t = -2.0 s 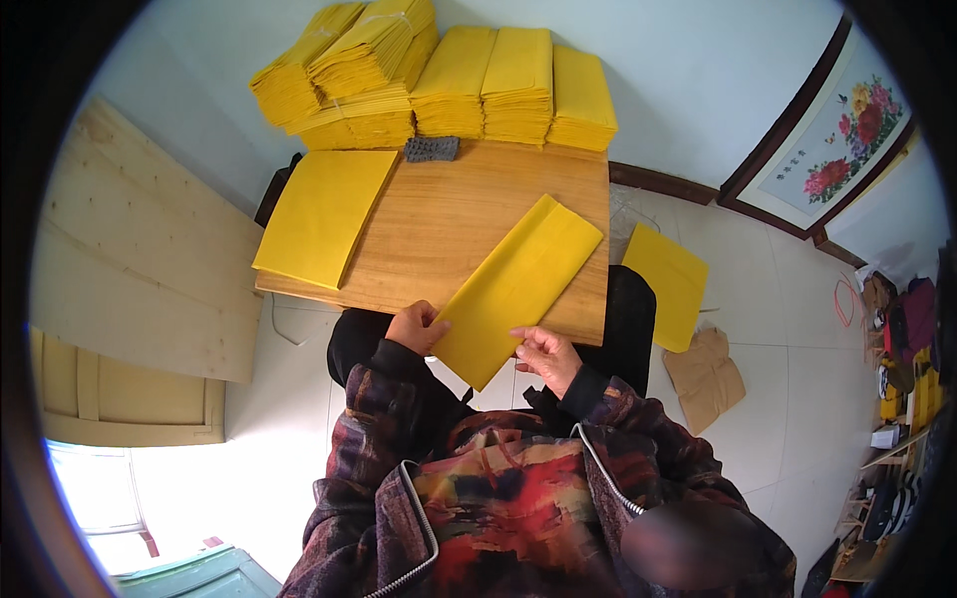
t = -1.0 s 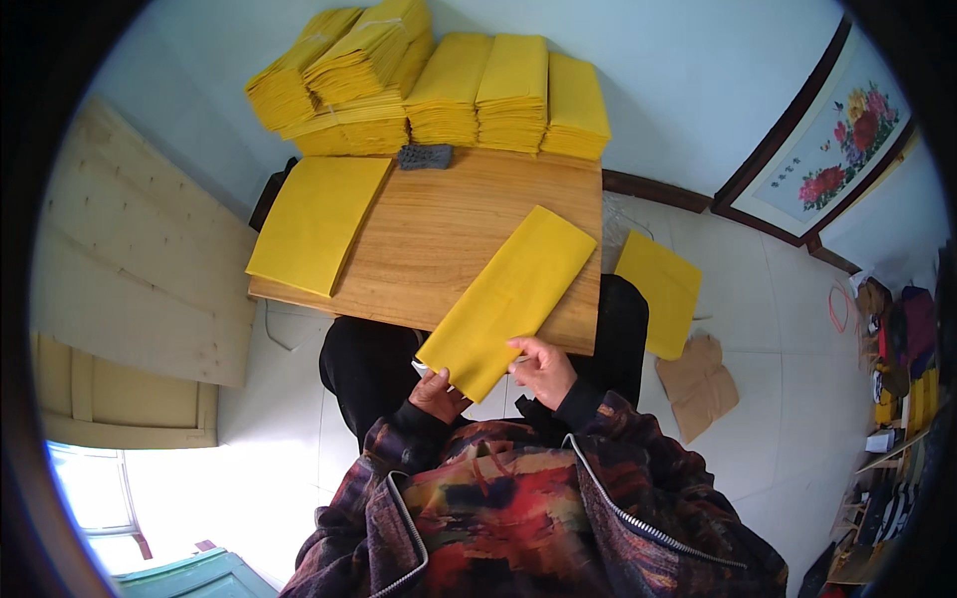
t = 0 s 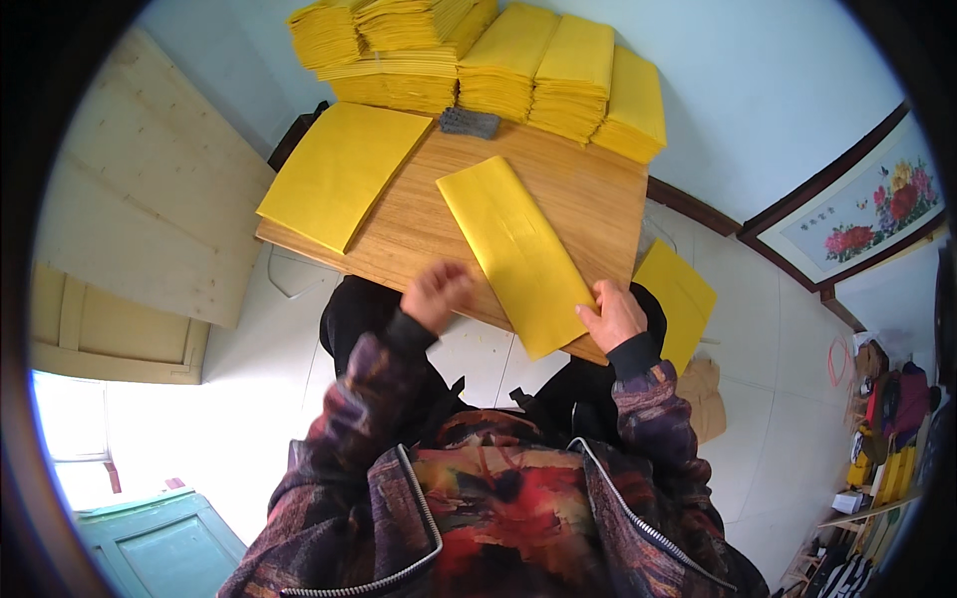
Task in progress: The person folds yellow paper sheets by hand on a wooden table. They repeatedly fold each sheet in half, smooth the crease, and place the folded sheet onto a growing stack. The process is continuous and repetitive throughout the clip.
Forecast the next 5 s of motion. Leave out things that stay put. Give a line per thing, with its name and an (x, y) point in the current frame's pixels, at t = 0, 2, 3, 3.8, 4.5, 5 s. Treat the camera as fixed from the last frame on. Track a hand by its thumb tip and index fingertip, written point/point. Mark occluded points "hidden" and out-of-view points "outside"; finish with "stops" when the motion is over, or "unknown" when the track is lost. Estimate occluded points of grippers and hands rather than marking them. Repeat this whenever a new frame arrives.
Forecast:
folded yellow paper: (517, 253) (659, 88) (640, 93) (635, 96) (628, 89) (628, 89)
left hand: (461, 277)/(460, 267) (641, 123)/(635, 111) (622, 120)/(599, 99) (609, 167)/(617, 129) (611, 192)/(622, 147) (447, 299)/(441, 256)
right hand: (580, 309)/(596, 293) (674, 127)/(671, 119) (647, 133)/(647, 132) (652, 135)/(652, 135) (643, 130)/(642, 130) (621, 191)/(621, 190)

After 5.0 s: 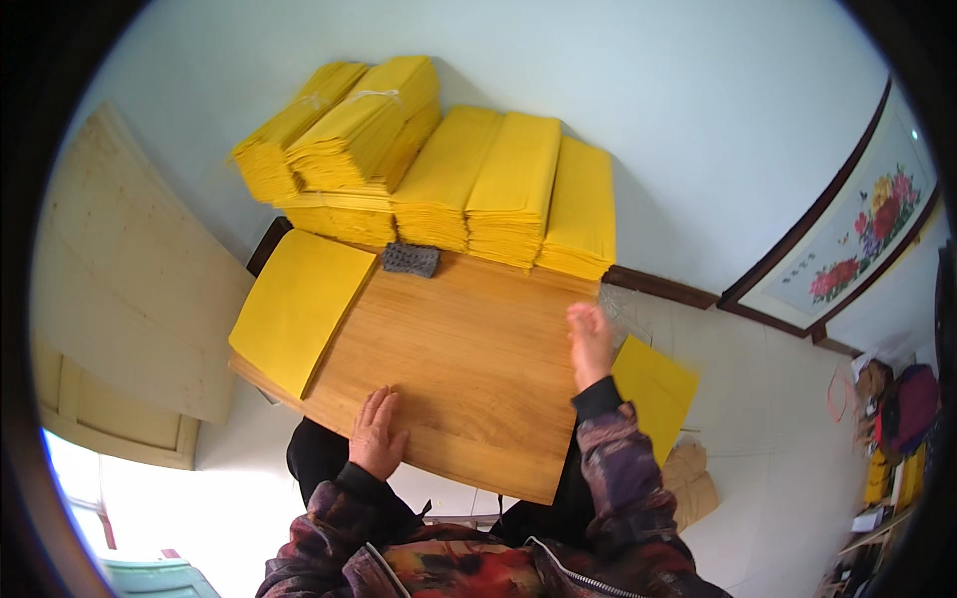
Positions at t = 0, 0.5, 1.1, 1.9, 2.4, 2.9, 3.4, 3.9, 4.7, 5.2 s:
left hand: (403, 435)/(393, 396) (369, 433)/(359, 414) (329, 418)/(319, 415) (269, 396)/(266, 391) (263, 374)/(263, 367) (271, 385)/(273, 360) (279, 379)/(288, 351) (289, 363)/(291, 355) (285, 357)/(286, 351) (284, 344)/(286, 344)
right hand: (572, 312)/(573, 309) (450, 388)/(449, 382) (334, 374)/(318, 364) (406, 308)/(410, 272) (436, 272)/(447, 250) (344, 363)/(323, 348) (336, 349)/(333, 346) (336, 347)/(338, 343) (330, 350)/(330, 340) (333, 353)/(330, 342)

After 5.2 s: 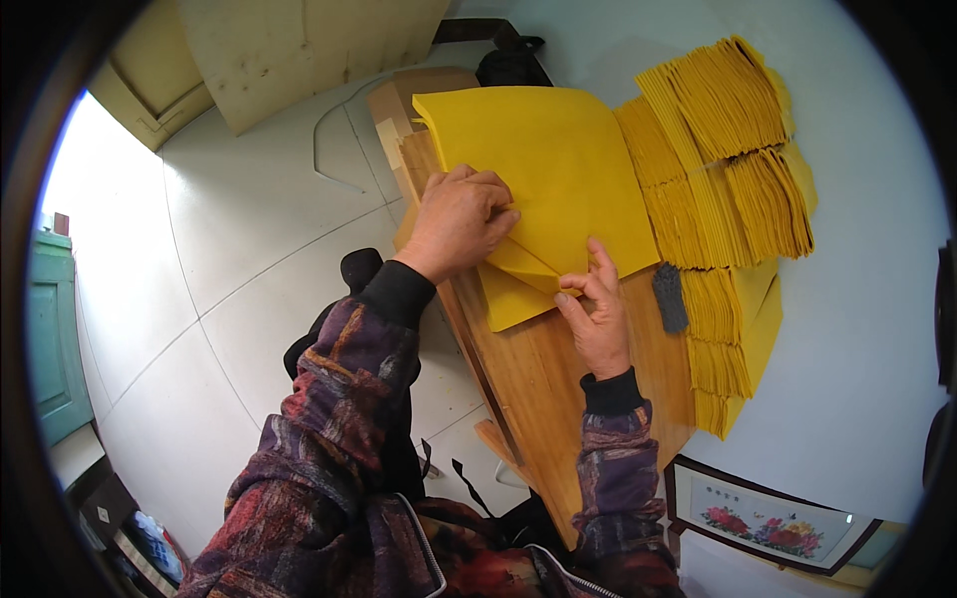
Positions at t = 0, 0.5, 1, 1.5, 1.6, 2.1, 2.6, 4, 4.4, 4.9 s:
left hand: (509, 215)/(503, 212) (496, 220)/(494, 217) (500, 220)/(487, 215) (500, 216)/(494, 212) (499, 217)/(493, 213) (496, 217)/(493, 218) (495, 216)/(492, 218) (489, 222)/(491, 203) (491, 216)/(490, 200) (496, 215)/(497, 200)
right hand: (554, 297)/(562, 283) (560, 286)/(574, 288) (565, 282)/(586, 254) (555, 290)/(563, 292) (555, 288)/(567, 290) (556, 282)/(573, 285) (560, 275)/(575, 286) (634, 286)/(645, 270) (646, 309)/(664, 297) (559, 306)/(559, 285)

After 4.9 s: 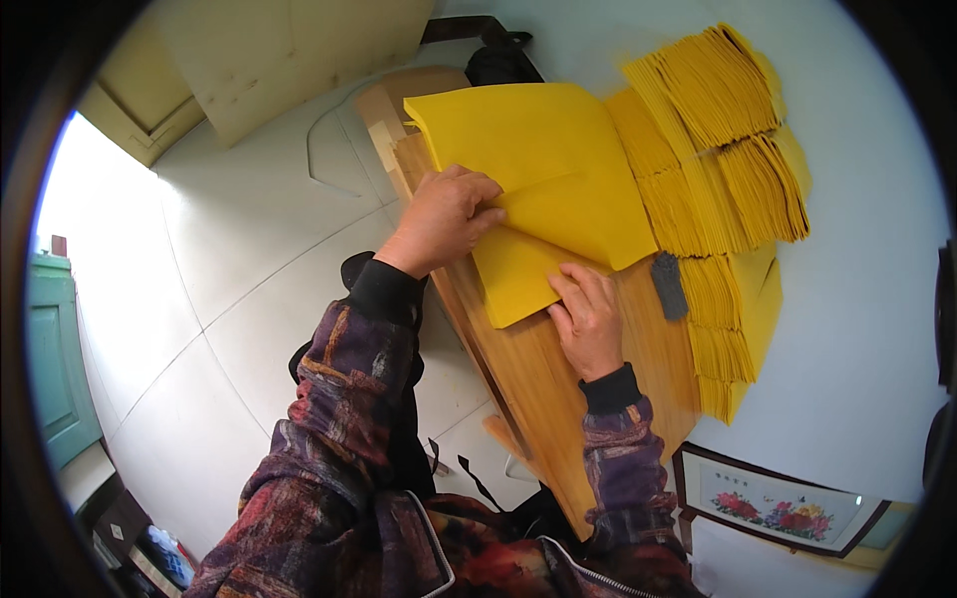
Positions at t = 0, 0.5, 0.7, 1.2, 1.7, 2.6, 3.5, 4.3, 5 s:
left hand: (492, 214)/(492, 198) (494, 215)/(495, 198) (491, 217)/(493, 203) (485, 227)/(490, 213) stops
right hand: (560, 300)/(558, 280) (567, 292)/(571, 288) (565, 295)/(571, 288) (561, 298)/(565, 291) (560, 298)/(565, 292) (559, 298)/(564, 292) (587, 284)/(598, 277) (567, 266)/(582, 265) (572, 259)/(581, 262)

